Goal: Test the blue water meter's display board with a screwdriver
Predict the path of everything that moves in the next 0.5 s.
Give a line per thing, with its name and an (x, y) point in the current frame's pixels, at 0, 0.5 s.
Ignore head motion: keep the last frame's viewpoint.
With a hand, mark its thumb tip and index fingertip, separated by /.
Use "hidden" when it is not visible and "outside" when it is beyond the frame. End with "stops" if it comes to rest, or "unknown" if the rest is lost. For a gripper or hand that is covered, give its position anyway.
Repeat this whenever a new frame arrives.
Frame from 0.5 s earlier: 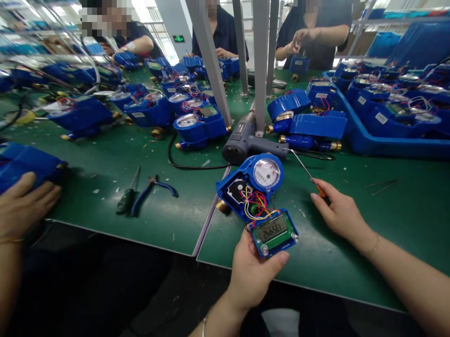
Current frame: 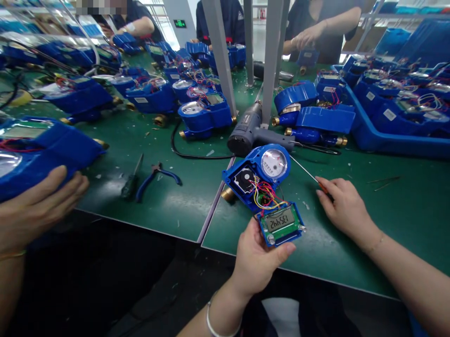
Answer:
right hand: (319, 193)/(317, 179) (310, 178)/(305, 166)

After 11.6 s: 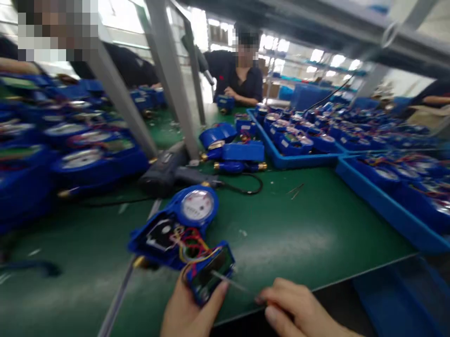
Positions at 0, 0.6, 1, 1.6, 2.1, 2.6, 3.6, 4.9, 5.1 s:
orange-handled screwdriver: (259, 298) (258, 322) (257, 336) outside outside outside outside (237, 236) (224, 246)
LCD display board in blue frame: (210, 271) (219, 280) (217, 283) (215, 281) (212, 281) (211, 278) (210, 277) (210, 285) (210, 288)
left hand: (222, 280)/(207, 262) (229, 297)/(216, 271) (227, 299)/(208, 274) (227, 293)/(210, 275) (225, 289)/(206, 280) (224, 288)/(203, 278) (224, 286)/(203, 277) (205, 310)/(205, 273) (200, 307)/(204, 272)
right hand: (266, 317)/(255, 312) outside/(250, 318) outside/(245, 328) outside outside unknown

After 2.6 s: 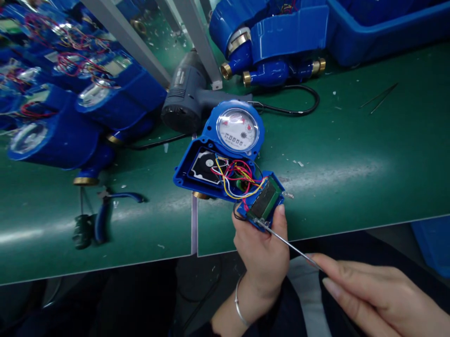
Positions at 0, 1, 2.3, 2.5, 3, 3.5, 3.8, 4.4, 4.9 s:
orange-handled screwdriver: (320, 264) (306, 254) (295, 158) (276, 172) (284, 170) (280, 177) (280, 177) (281, 176) (280, 181)
LCD display board in blue frame: (263, 201) (262, 201) (266, 209) (267, 211) (274, 211) (270, 215) stops
left hand: (279, 209)/(255, 201) (279, 208)/(255, 200) (267, 230)/(257, 198) (260, 227)/(255, 197) (252, 232)/(246, 209) (253, 227)/(225, 218) (249, 227)/(232, 211) (244, 229)/(245, 209) (245, 230)/(243, 216)

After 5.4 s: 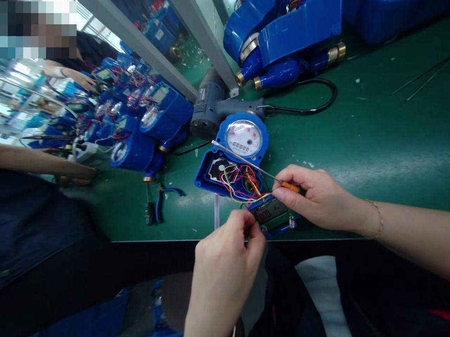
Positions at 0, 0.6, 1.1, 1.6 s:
orange-handled screwdriver: (282, 183) (283, 179) (286, 168) (285, 169)
left hand: (253, 226)/(253, 223) (233, 226)/(231, 229) (291, 250)/(280, 196) (295, 229)/(276, 184)
right hand: (275, 194)/(277, 195) (276, 190)/(277, 192) (279, 182)/(279, 180) (278, 183)/(277, 179)

